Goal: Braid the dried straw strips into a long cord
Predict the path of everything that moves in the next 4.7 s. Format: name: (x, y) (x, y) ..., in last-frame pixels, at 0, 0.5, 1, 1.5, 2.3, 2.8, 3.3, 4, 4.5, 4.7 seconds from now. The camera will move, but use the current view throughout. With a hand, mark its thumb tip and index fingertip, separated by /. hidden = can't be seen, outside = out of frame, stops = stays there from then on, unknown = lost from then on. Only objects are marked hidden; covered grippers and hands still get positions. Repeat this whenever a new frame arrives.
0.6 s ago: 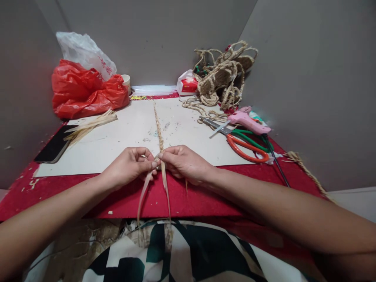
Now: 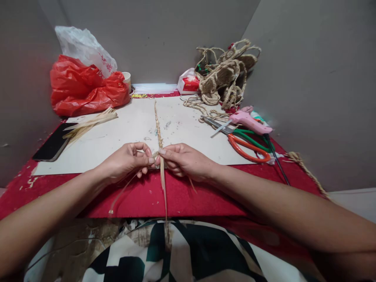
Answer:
left hand: (158, 160)/(152, 159) (154, 163)/(159, 167) (158, 162)/(158, 171) (157, 164)/(158, 171) (164, 173)/(167, 171) (166, 160)/(165, 163) (161, 161)/(158, 168) (165, 163)/(160, 169) (167, 163)/(161, 170) (168, 164)/(161, 172)
right hand: (159, 150)/(161, 164) (156, 157)/(165, 169) (152, 161)/(167, 168) (149, 159)/(160, 169) (158, 166)/(167, 167) (162, 166)/(165, 169) (163, 168)/(166, 171) (163, 165)/(166, 172) (167, 166)/(170, 174) (171, 165)/(171, 174)

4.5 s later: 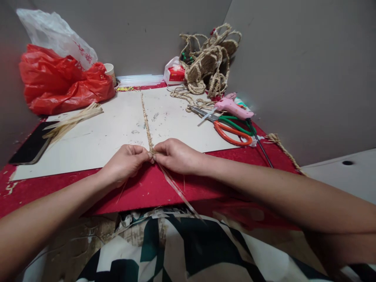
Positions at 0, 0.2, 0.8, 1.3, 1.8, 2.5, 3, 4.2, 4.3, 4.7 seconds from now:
left hand: (154, 154)/(148, 162) (155, 155)/(149, 164) (161, 156)/(149, 164) (160, 156)/(154, 161) (152, 158)/(151, 168) (147, 180)/(146, 178) (149, 157)/(149, 166) (159, 158)/(152, 169) (160, 160)/(156, 168) (155, 161)/(149, 168)
right hand: (155, 157)/(158, 166) (159, 156)/(159, 165) (158, 166)/(161, 176) (160, 143)/(164, 153) (153, 155)/(159, 161) (149, 161)/(154, 165) (149, 161)/(150, 166) (155, 176)/(159, 186) (157, 186)/(162, 194) (167, 149)/(169, 162)

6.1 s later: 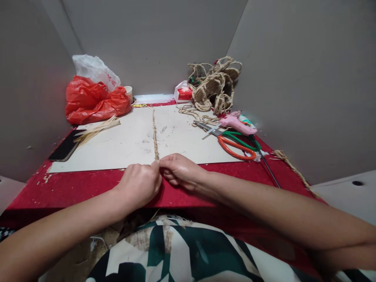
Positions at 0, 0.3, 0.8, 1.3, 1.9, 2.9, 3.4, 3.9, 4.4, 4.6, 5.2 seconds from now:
braided straw cord: (155, 138) (157, 141) (156, 139) (156, 137) (153, 143) (148, 127) (152, 134) stops
wide dried straw husk: (99, 125) (99, 125) (99, 125) (99, 125) (92, 127) (176, 182) (174, 196) (160, 203) (158, 205) (157, 206) (151, 199)
left hand: (157, 171)/(155, 172) (160, 192)/(156, 195) (162, 159)/(158, 171) (164, 161)/(164, 168) (159, 163)/(154, 171) (162, 158)/(166, 165) (160, 150)/(161, 157) (161, 149)/(161, 156) (162, 149)/(163, 156) (161, 148)/(161, 155) (159, 147)/(158, 155)
right hand: (155, 164)/(168, 170) (156, 165)/(158, 170) (157, 164)/(157, 170) (168, 168)/(177, 178) (116, 126)/(117, 127) (152, 143)/(150, 133) (161, 166)/(160, 157) (155, 163)/(160, 160) (154, 163)/(160, 167) (156, 165)/(160, 167) (152, 165)/(157, 170)

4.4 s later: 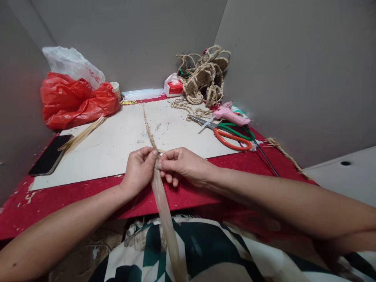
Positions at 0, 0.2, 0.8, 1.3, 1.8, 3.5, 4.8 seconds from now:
braided straw cord: (149, 133) (149, 133) (147, 134) (148, 134) (150, 134) (160, 164) (133, 125)
wide dried straw husk: (165, 215) (165, 217) (157, 210) (155, 207) (157, 210) (139, 173) (75, 158)
left hand: (160, 151)/(162, 157) (159, 150)/(160, 157) (158, 149)/(157, 157) (160, 150)/(160, 157) (162, 153)/(162, 160) (157, 153)/(160, 162) (137, 135)/(138, 142)
right hand: (154, 167)/(161, 171) (156, 169)/(161, 170) (152, 170)/(158, 174) (155, 174)/(157, 176) (157, 177)/(159, 183) (109, 142)/(141, 153) (140, 86)/(141, 93)

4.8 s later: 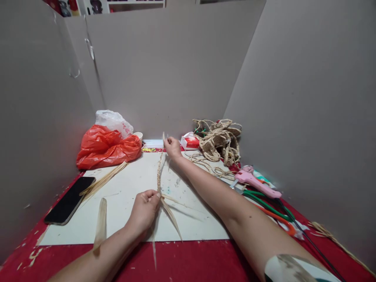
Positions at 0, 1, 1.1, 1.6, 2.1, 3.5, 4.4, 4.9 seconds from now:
braided straw cord: (159, 180) (161, 182) (161, 181) (132, 187) (132, 186) (165, 174) (177, 182) (166, 159)
narrow dried straw strip: (166, 150) (176, 180) (179, 180) (195, 197) (191, 198) (193, 187) (192, 184) (173, 160)
left hand: (163, 193)/(163, 201) (163, 190)/(167, 194) (164, 191)/(168, 194) (167, 200)/(174, 192) (165, 190)/(166, 196) (162, 192)/(163, 197) (175, 193)/(178, 200) (169, 159)/(171, 161)
right hand: (165, 140)/(164, 144) (164, 175)/(160, 177) (167, 180)/(164, 182) (178, 182)/(186, 185) (174, 177)/(167, 177) (172, 176)/(177, 177) (176, 169)/(182, 171) (164, 150)/(165, 152)

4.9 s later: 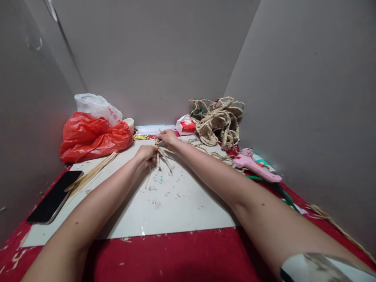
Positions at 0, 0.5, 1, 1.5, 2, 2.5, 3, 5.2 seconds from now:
narrow dried straw strip: (166, 147) (165, 145) (168, 149) (175, 158) (181, 161) (188, 168) (175, 191) (175, 191)
left hand: (161, 147)/(162, 150) (158, 143)/(159, 145) (155, 145)/(150, 144) (155, 147)/(153, 146) (160, 145)/(154, 146) (158, 147)/(156, 148) (161, 146)/(154, 147) (159, 147)/(157, 146)
right hand: (156, 137)/(157, 139) (158, 140)/(158, 139) (157, 136)/(159, 140) (157, 147)/(161, 149) (163, 145)/(165, 149) (163, 147)/(160, 151) (162, 144)/(163, 147) (157, 142)/(157, 148)

